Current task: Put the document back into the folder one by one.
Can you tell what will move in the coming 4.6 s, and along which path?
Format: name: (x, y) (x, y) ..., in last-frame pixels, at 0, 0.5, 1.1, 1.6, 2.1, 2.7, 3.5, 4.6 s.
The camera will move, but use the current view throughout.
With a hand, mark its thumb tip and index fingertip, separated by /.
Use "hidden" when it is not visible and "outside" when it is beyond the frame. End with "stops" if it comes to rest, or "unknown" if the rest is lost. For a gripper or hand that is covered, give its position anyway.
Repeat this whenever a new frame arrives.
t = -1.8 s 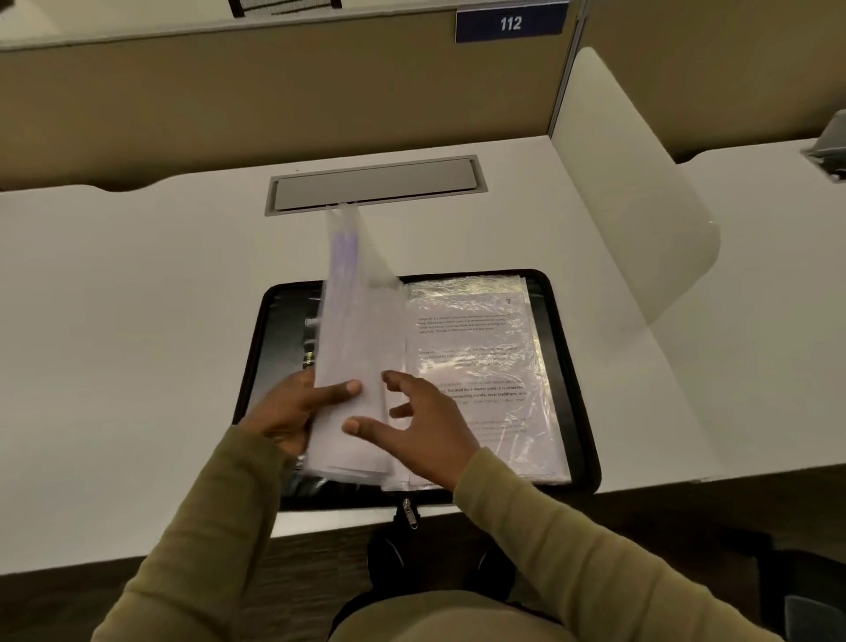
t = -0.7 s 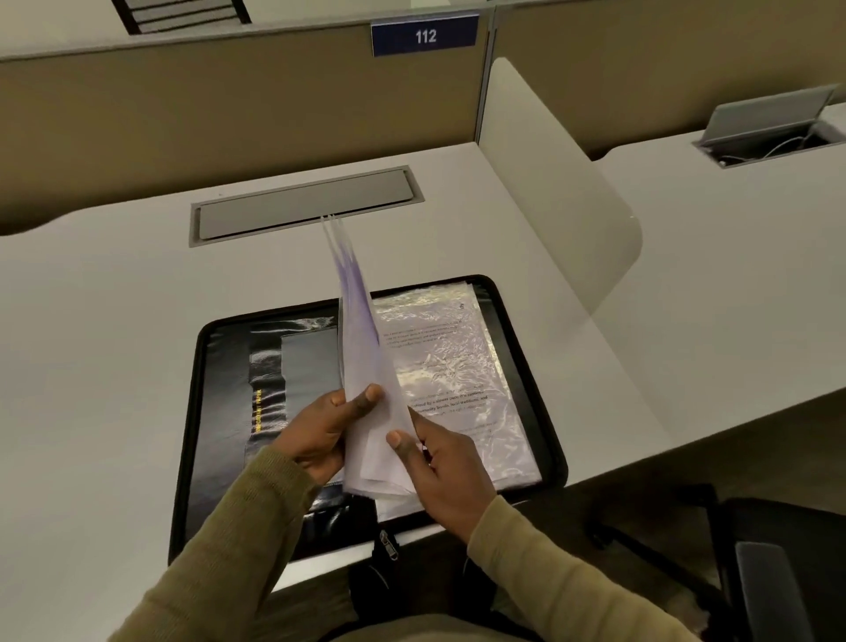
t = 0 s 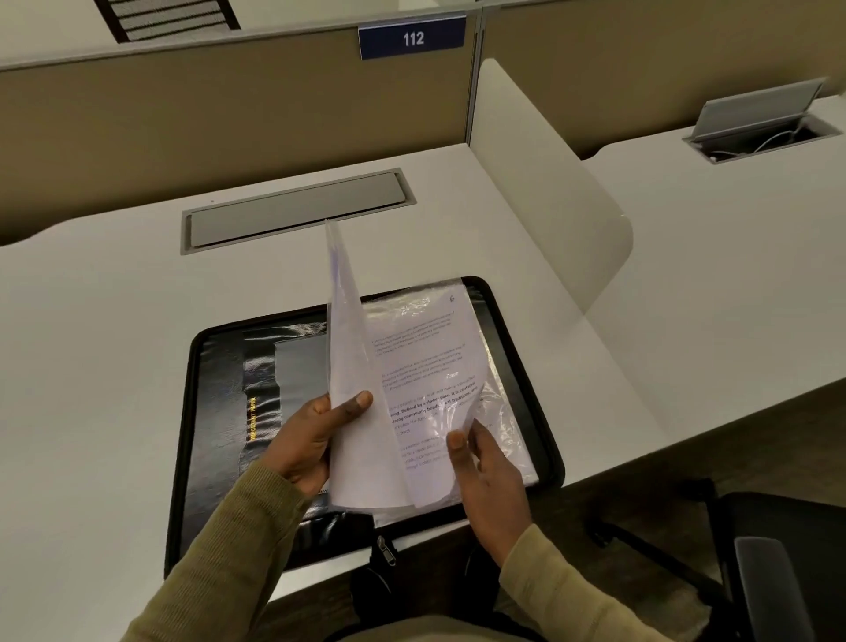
documents in clear plastic sleeves: (403, 390) (403, 394) (388, 399) (405, 398) (411, 399) (431, 391) (433, 390) (424, 397)
left hand: (375, 413)/(383, 394) (366, 421)/(370, 398) (343, 404)/(290, 337) (362, 404)/(357, 414) (360, 409)/(356, 426) (409, 395)/(396, 415) (428, 388)/(411, 353) (408, 396)/(403, 365)
right hand: (451, 436)/(444, 417) (424, 495)/(471, 442) (392, 510)/(419, 437) (414, 475)/(447, 409) (489, 408)/(500, 411) (497, 401)/(507, 390) (491, 381)/(487, 384) (495, 392)/(498, 386)

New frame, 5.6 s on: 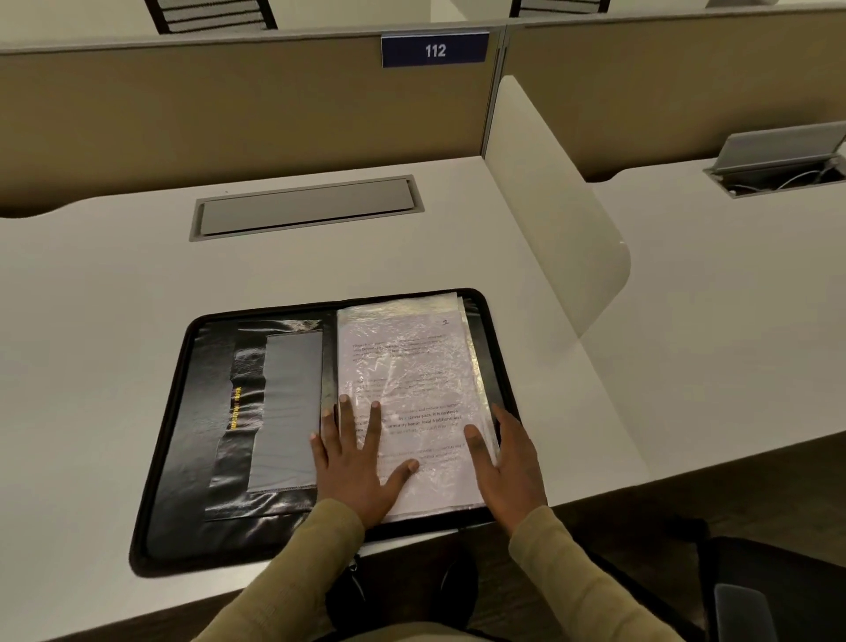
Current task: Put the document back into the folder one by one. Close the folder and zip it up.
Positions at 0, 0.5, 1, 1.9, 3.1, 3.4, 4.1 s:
black zippered portfolio folder: (330, 421) (330, 421) (338, 404) (342, 407) (374, 367) (356, 355) (339, 358)
documents in clear plastic sleeves: (410, 404) (411, 387) (414, 384) (414, 384) hidden hidden hidden
left hand: (415, 459)/(370, 398) (426, 440)/(383, 384) (262, 441)/(198, 428) (166, 451)/(154, 468) (355, 444)/(321, 403) (299, 433)/(284, 404) (280, 495)/(284, 485)
right hand: (468, 428)/(482, 406) (454, 440)/(488, 388) (465, 422)/(490, 381) (463, 415)/(491, 375) (457, 345)/(447, 360) (406, 356)/(429, 343) (292, 499)/(305, 481)

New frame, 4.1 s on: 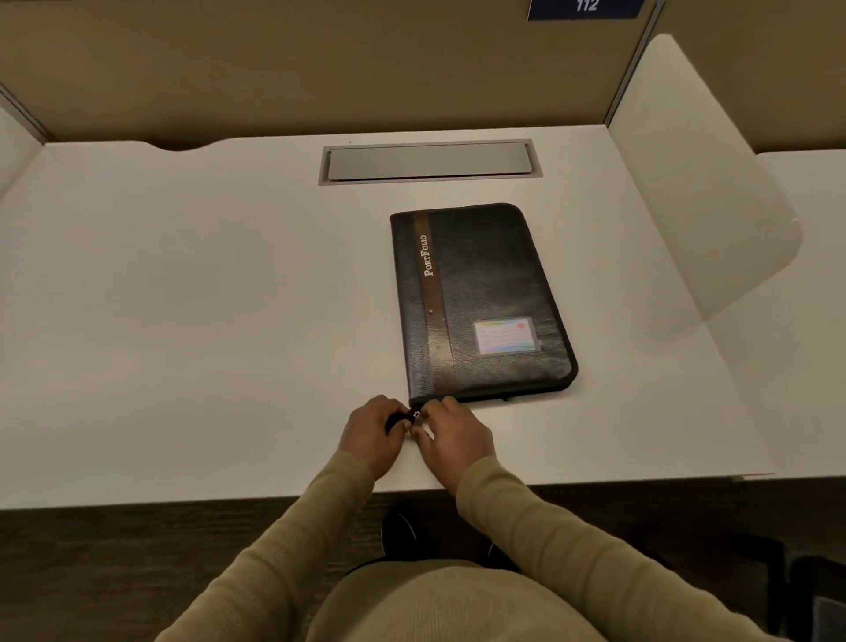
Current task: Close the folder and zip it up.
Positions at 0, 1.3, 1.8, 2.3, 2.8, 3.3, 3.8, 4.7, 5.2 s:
left hand: (404, 419)/(406, 412) (404, 399)/(392, 405) (406, 404)/(389, 410) (466, 333)/(421, 297) (470, 336)/(428, 302) (468, 330)/(427, 307) (471, 254)/(426, 231) stops
right hand: (415, 424)/(423, 412) (491, 401)/(497, 411) (571, 389)/(570, 391) (570, 381)/(568, 376) (562, 341)/(568, 338) (550, 285)/(549, 285) (547, 283)/(546, 281) (508, 205)/(507, 204) (434, 205)/(433, 202)

